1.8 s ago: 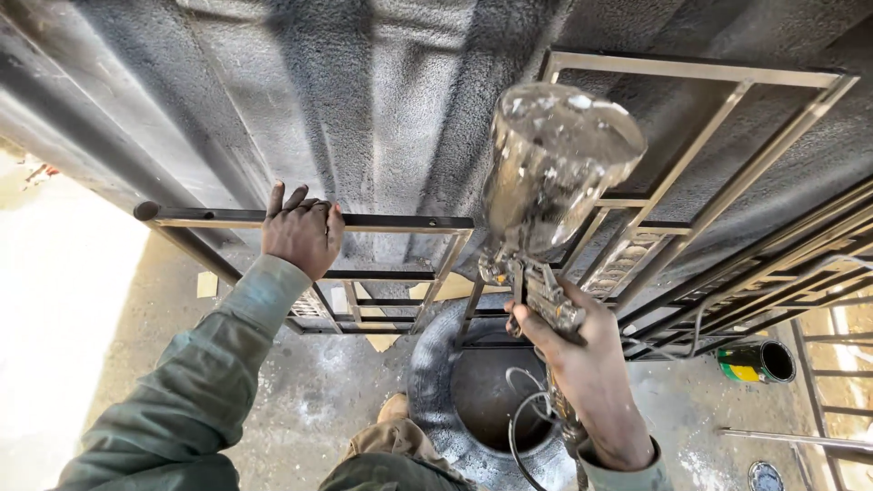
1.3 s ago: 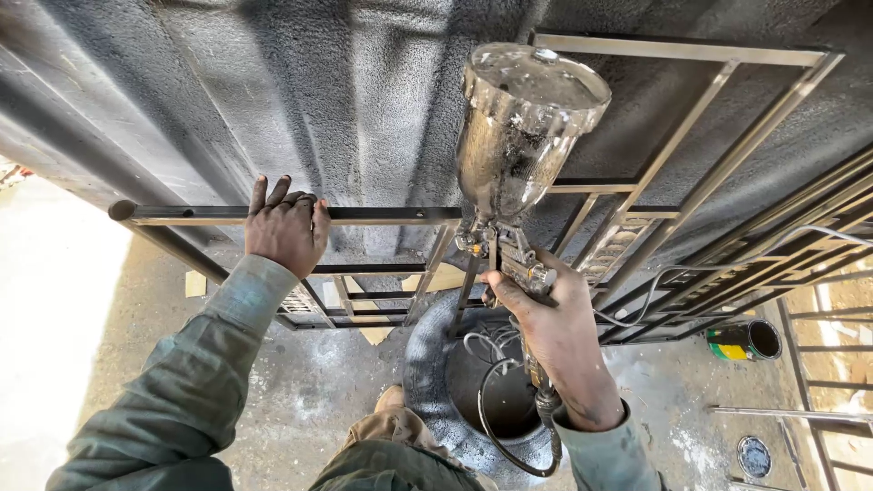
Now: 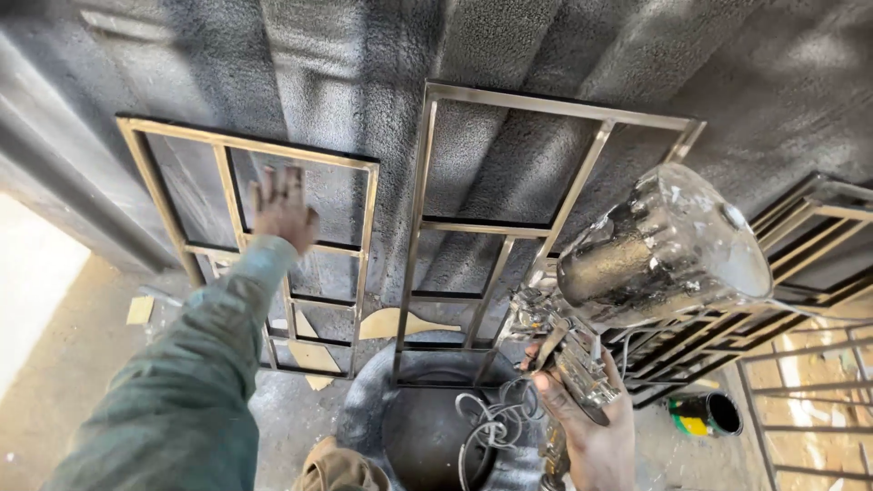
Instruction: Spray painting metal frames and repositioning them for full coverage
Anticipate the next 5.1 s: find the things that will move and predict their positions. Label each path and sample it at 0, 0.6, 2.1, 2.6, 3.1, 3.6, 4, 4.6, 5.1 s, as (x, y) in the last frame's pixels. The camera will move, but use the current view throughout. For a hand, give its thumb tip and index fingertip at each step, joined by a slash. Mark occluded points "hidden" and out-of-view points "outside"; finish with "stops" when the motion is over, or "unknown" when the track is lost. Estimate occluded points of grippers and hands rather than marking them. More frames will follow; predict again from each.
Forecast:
paint spray gun with metal cup: (600, 280) (577, 112) (540, 143) (481, 242) (493, 256) (458, 304) (512, 318) (569, 295) (594, 282)
grey air hose: (488, 423) (513, 415) (450, 389) (414, 388) (412, 402) (404, 402) (404, 408) (423, 401) (429, 402)
left hand: (316, 208)/(298, 164) (482, 430)/(473, 424) (425, 412)/(426, 404) (381, 432)/(392, 427) (376, 448)/(383, 442) (359, 445)/(370, 437) (340, 458)/(363, 444) (371, 436)/(386, 416) (384, 437)/(397, 418)
right hand: (537, 376)/(555, 336) (529, 199)/(523, 183) (496, 209)/(499, 195) (456, 291)/(458, 283) (463, 304)/(465, 292) (433, 348)/(438, 340) (473, 353)/(477, 345) (527, 325)/(531, 321) (546, 316)/(553, 309)

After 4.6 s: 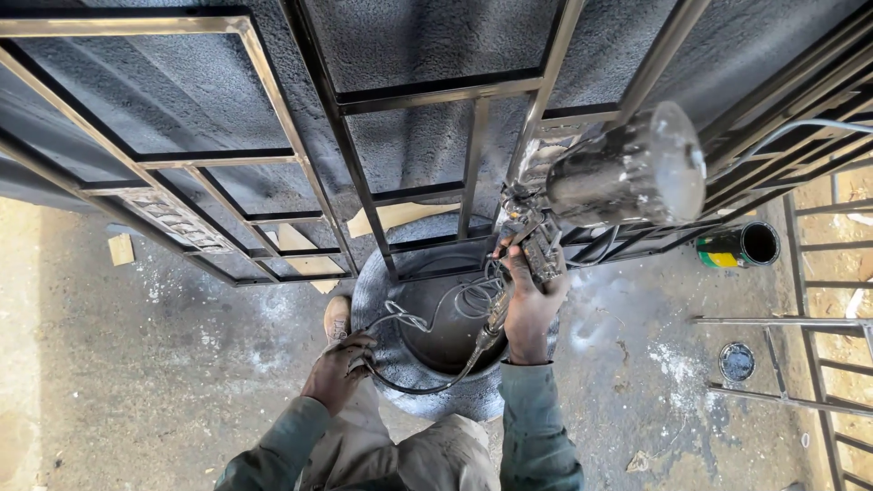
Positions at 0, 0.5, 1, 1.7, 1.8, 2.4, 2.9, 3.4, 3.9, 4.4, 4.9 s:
paint spray gun with metal cup: (570, 194) (608, 174) (410, 214) (484, 219) (518, 226) (475, 202) (470, 226) (475, 242) (585, 243) (554, 254) (607, 221)
grey air hose: (416, 322) (423, 323) (405, 320) (419, 325) (420, 324) (433, 314) (429, 324) (437, 332) (442, 322) (438, 319) (448, 319)
left hand: (366, 368)/(377, 346) (379, 366)/(388, 347) (385, 379)/(392, 373) (389, 382)/(395, 381) (392, 382)/(396, 377) (408, 371)/(415, 368) (406, 379)/(414, 383) (412, 397)/(418, 399) (413, 382)/(409, 376) (400, 372)/(409, 374) (413, 375)/(415, 368)
right hand: (512, 247)/(520, 236) (536, 236)/(547, 222) (436, 275)/(455, 236) (473, 284)/(488, 263) (494, 271)/(505, 258) (481, 266)/(504, 231) (473, 291)/(492, 253) (475, 300)/(489, 272) (544, 277)/(554, 270) (520, 292)/(541, 287) (557, 264)/(568, 251)

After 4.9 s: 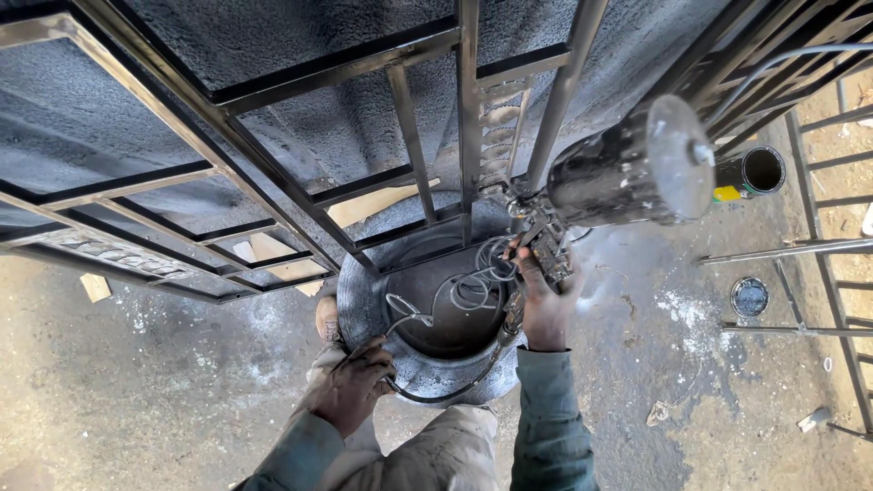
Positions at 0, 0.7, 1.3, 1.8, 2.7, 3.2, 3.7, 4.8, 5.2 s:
paint spray gun with metal cup: (570, 194) (599, 183) (585, 208) (567, 221) (571, 226) (564, 232) (573, 231) (569, 185) (594, 194)
right hand: (519, 253)/(531, 234) (538, 250)/(554, 229) (541, 252)/(568, 247) (524, 262)/(531, 255) (527, 268)/(539, 264) (523, 274)/(543, 279) (531, 271)/(551, 276) (516, 248)/(529, 229) (535, 250)/(546, 235)

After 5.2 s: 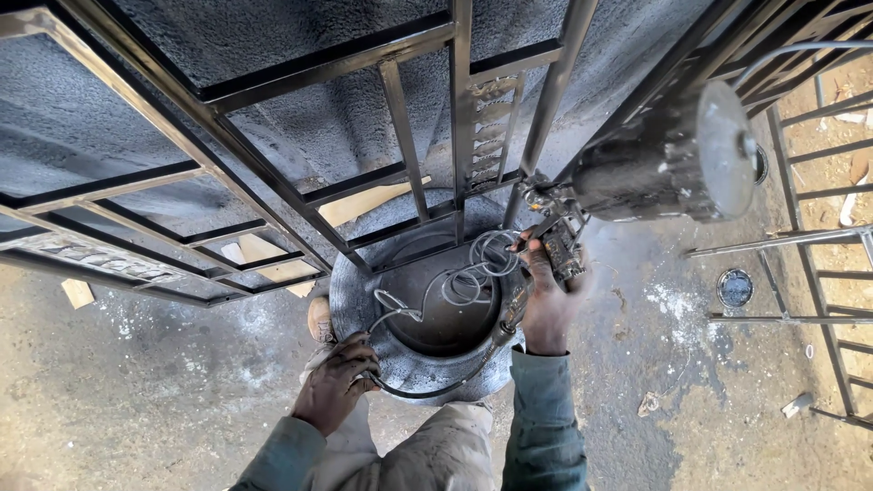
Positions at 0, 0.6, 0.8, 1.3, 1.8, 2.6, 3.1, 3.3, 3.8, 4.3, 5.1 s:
paint spray gun with metal cup: (589, 187) (576, 191) (620, 187) (610, 188) (569, 224) (481, 208) (491, 175) (494, 181) (496, 233) (491, 242) (489, 253)
grey air hose: (412, 314) (418, 317) (420, 315) (419, 314) (439, 338) (429, 309) (434, 313) (437, 311) (455, 328) stops
left hand: (376, 379)/(378, 373) (387, 386)/(387, 381) (390, 381)/(391, 375) (396, 378)/(394, 372) (417, 412)/(412, 397) (417, 371)/(419, 374) (426, 369)/(437, 366) (432, 360)/(443, 355) (451, 387)/(461, 387) (461, 382)/(468, 380) (464, 377)/(468, 380)
right hand: (531, 243)/(541, 229) (528, 252)/(535, 239) (558, 242)/(577, 223) (549, 231)/(568, 218) (526, 260)/(539, 252) (475, 264)/(499, 231) (491, 242)/(515, 202) (498, 235)/(528, 195) (498, 279)/(515, 247) (495, 288)/(507, 260) (496, 291)/(506, 266)

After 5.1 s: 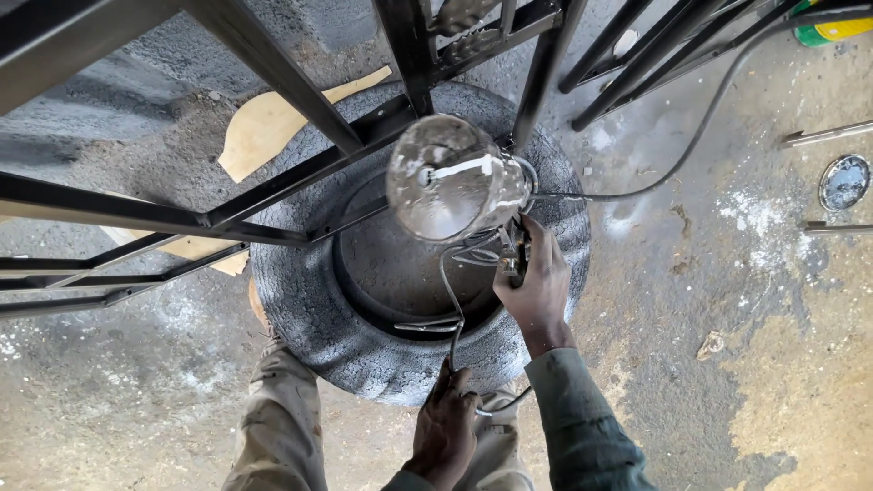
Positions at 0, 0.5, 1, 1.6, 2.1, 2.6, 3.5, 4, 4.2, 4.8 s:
paint spray gun with metal cup: (491, 198) (476, 218) (515, 204) (369, 310) (388, 254) (389, 249) (368, 301) (369, 276) (371, 267) (381, 261)
grey air hose: (457, 322) (447, 341) (421, 331) (400, 363) (417, 335) (409, 340) (388, 374) (345, 374) stops
left hand: (467, 405)/(474, 409) (470, 383)/(476, 389) (387, 437)/(404, 431) (402, 428)/(402, 438) (402, 412)/(401, 386) (413, 426)/(413, 432) (383, 454)/(389, 447) (330, 399)/(323, 393) (329, 397)/(319, 383) (328, 405)/(331, 387)
right hand: (508, 266)/(523, 221) (508, 253)/(537, 210) (482, 268)/(493, 254) (403, 344)/(413, 300) (422, 310)/(421, 265) (423, 309)/(421, 269) (379, 346)/(394, 332) (340, 355)/(335, 346) (347, 336)/(347, 321) (356, 324)/(354, 319)

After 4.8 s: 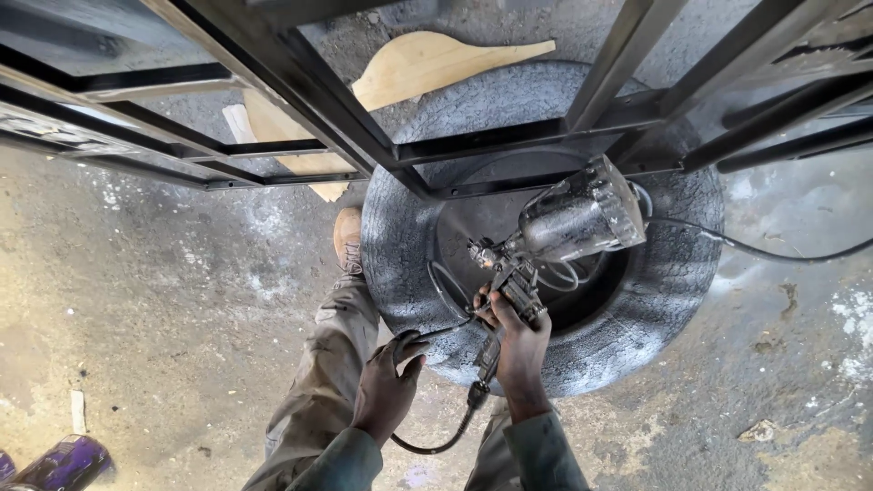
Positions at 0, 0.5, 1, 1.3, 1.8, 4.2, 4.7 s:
paint spray gun with metal cup: (539, 240) (542, 253) (545, 213) (516, 219) (611, 192) hidden hidden
grey air hose: (443, 330) (430, 328) (424, 335) (420, 332) (415, 337) hidden hidden
left hand: (422, 356)/(426, 339) (408, 352)/(405, 330) (399, 362)/(397, 337) stops
right hand: (492, 293)/(488, 287) (477, 340)/(485, 320) (471, 321)/(489, 283) (450, 331)/(487, 285) (445, 407)/(448, 363) unknown

